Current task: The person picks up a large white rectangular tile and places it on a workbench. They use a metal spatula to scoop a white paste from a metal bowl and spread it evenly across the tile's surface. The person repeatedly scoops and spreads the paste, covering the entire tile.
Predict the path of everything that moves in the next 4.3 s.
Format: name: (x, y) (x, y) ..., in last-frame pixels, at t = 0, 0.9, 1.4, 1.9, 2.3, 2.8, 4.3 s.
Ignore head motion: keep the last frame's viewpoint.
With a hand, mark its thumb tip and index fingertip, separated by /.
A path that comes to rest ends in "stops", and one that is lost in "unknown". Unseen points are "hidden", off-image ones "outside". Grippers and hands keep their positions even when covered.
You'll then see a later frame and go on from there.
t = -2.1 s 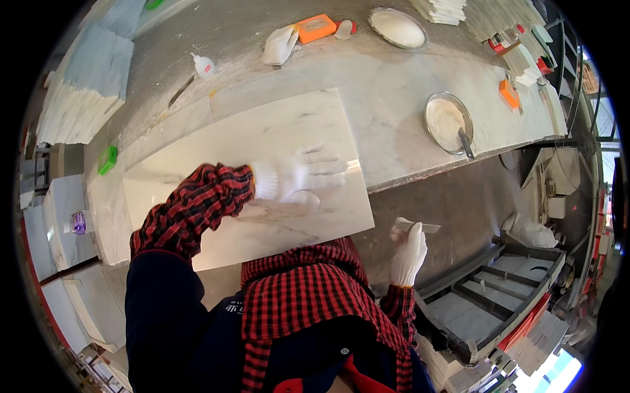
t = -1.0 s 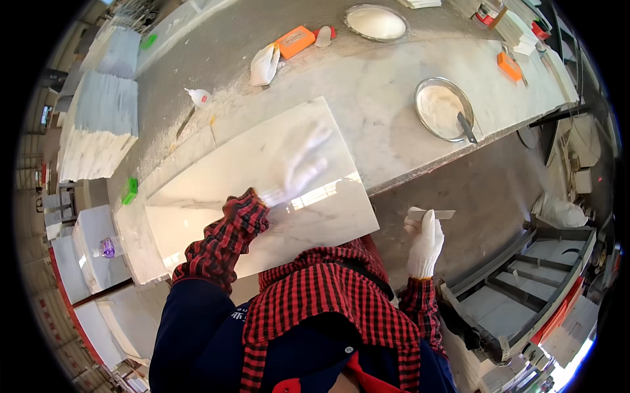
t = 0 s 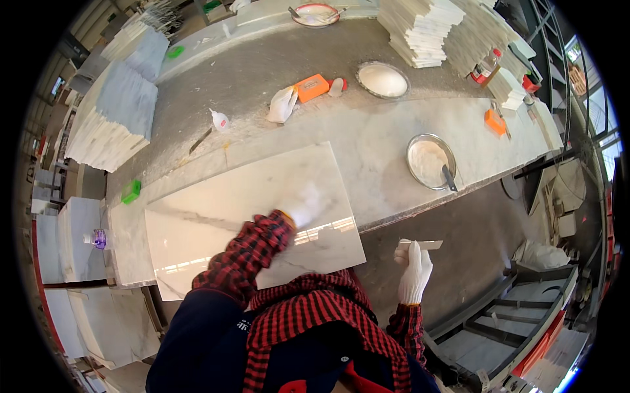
flat metal scraper blade: (423, 245) (394, 222) (324, 242) (334, 210) (343, 182) (342, 182) (308, 204)
left hand: (330, 203)/(327, 184) (295, 194)/(279, 168) (328, 216)/(328, 210) (312, 215)/(314, 211) (262, 159)/(258, 148) (262, 162)/(260, 152) (255, 158)/(254, 146)
right hand: (418, 244)/(405, 241) (386, 225)/(378, 230) (329, 241)/(327, 251) (332, 223)/(334, 226) (347, 191)/(346, 176) (346, 194)/(342, 173) (317, 217)/(313, 195)

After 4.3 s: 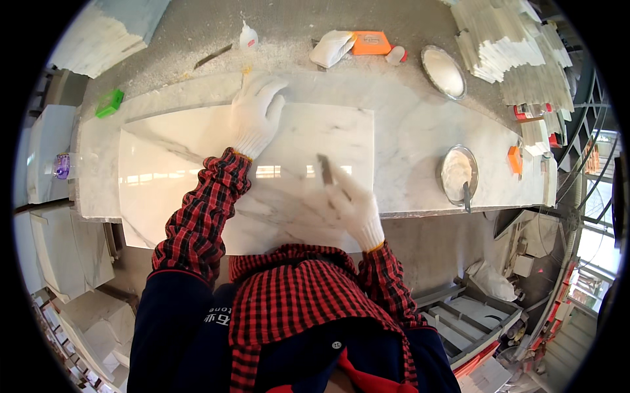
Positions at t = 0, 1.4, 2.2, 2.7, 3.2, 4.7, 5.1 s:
flat metal scraper blade: (326, 171) (407, 205) (408, 205) (414, 212) (392, 204) (407, 197) (387, 175)
flat metal scraper blade: (467, 196) (466, 193) (413, 200) (449, 195) stops
left hand: (280, 97)/(284, 82) (400, 221)/(400, 228) (401, 220)/(399, 224) (406, 228)/(401, 236) (384, 225)/(382, 234) (359, 196)/(374, 165) (338, 190)/(347, 174)
right hand: (332, 189)/(333, 162) (466, 195)/(468, 190) (423, 218)/(420, 207) (450, 213)/(452, 201) (460, 212)/(460, 201) (413, 209)/(407, 205) (392, 184)/(392, 174)

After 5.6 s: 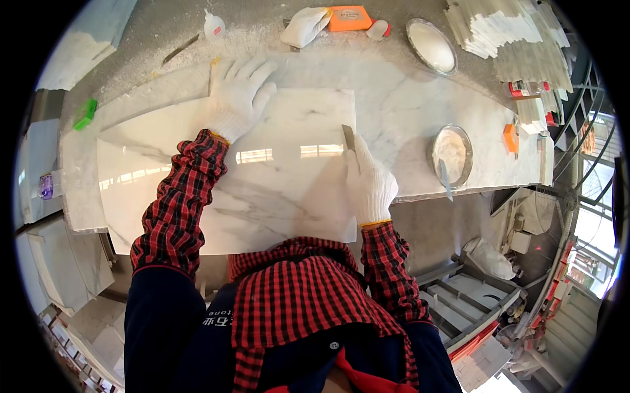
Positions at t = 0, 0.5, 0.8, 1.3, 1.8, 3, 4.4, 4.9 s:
flat metal scraper blade: (349, 140) (344, 135) (345, 134) (350, 139) (337, 129) (334, 127) (349, 132) (371, 127)
left hand: (270, 86)/(271, 64) (271, 85)/(273, 64) (274, 84)/(276, 64) (271, 84)/(273, 66) (272, 83)/(274, 64) (270, 81)/(273, 63) (193, 133)/(222, 106) (258, 156)/(244, 120)
right hand: (350, 155)/(354, 137) (344, 153)/(351, 134) (343, 151)/(350, 132) (348, 153)/(352, 135) (339, 143)/(343, 125) (343, 144)/(343, 121) (355, 151)/(351, 127) (376, 146)/(373, 125)

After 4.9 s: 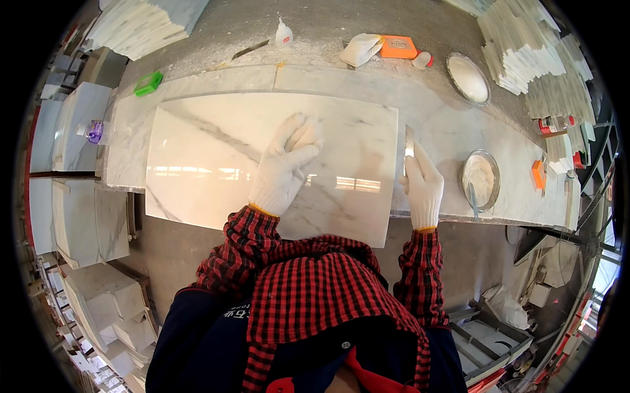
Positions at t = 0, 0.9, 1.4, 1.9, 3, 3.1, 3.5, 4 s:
flat metal scraper blade: (409, 142) (376, 161) (355, 131) (345, 124) (348, 123) (351, 124) (377, 125) (409, 153)
left hand: (310, 147)/(301, 117) (244, 84)/(247, 98) (296, 80)/(298, 65) (300, 83)/(302, 67) (300, 82)/(300, 66) (301, 81)/(301, 65) (299, 80)/(299, 64) (359, 195)/(376, 173)
right hand: (412, 159)/(412, 142) (379, 178)/(383, 160) (360, 148)/(362, 129) (347, 141)/(354, 120) (350, 141)/(354, 122) (343, 142)/(348, 122) (376, 142)/(381, 126) (399, 167)/(410, 152)

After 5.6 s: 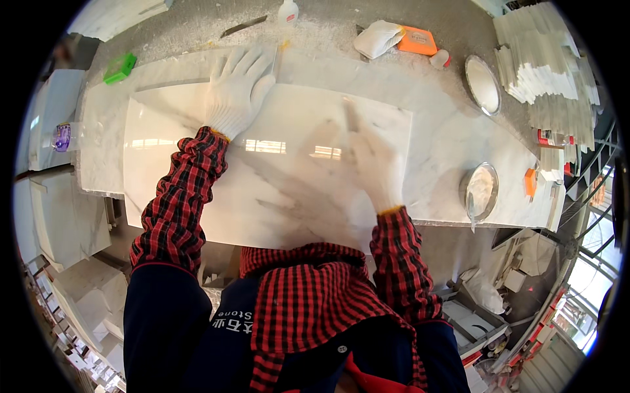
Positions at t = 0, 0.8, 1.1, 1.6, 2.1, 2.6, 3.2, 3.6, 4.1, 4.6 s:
large white marble tile: (268, 163) (268, 163) (268, 163) (268, 163) (268, 163) (268, 163) (268, 163) (256, 162) (257, 184) (271, 187)
flat metal scraper blade: (351, 116) (307, 137) (366, 127) (332, 120) (348, 184) (473, 204) (483, 213) stops
left hand: (268, 77)/(266, 56) (227, 66)/(233, 55) (231, 67)/(237, 57) (234, 68)/(236, 58) (311, 147)/(302, 111) (294, 212)/(285, 178) (135, 221)/(122, 215) (137, 205)/(133, 197) (155, 233)/(154, 226) (157, 224)/(160, 218)
right hand: (360, 135)/(362, 121) (305, 153)/(299, 149) (373, 149)/(375, 144) (334, 145)/(336, 127) (357, 214)/(362, 183) (469, 226)/(474, 210) (475, 229)/(474, 230) (398, 210)/(380, 221) (402, 240)/(392, 241) (390, 236)/(380, 235)

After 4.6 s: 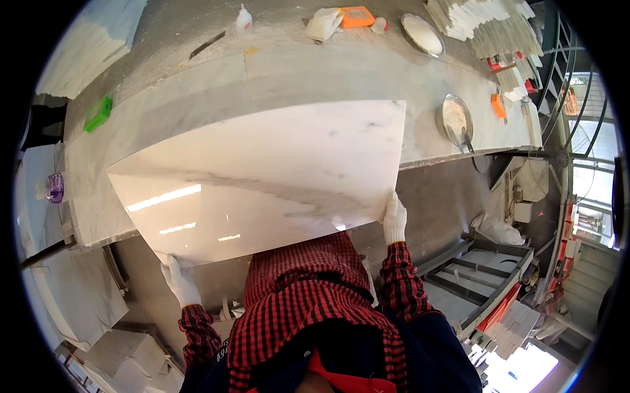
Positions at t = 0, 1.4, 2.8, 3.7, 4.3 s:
large white marble tile: (271, 180) (255, 137) (251, 149) (255, 155) (264, 166)
left hand: (169, 255)/(170, 251) (159, 234)/(159, 229) (161, 245)/(157, 238) stops
right hand: (393, 192)/(384, 198) (312, 171)/(335, 142) (306, 196)/(327, 161) (292, 229)/(304, 197) (356, 133)/(391, 106)

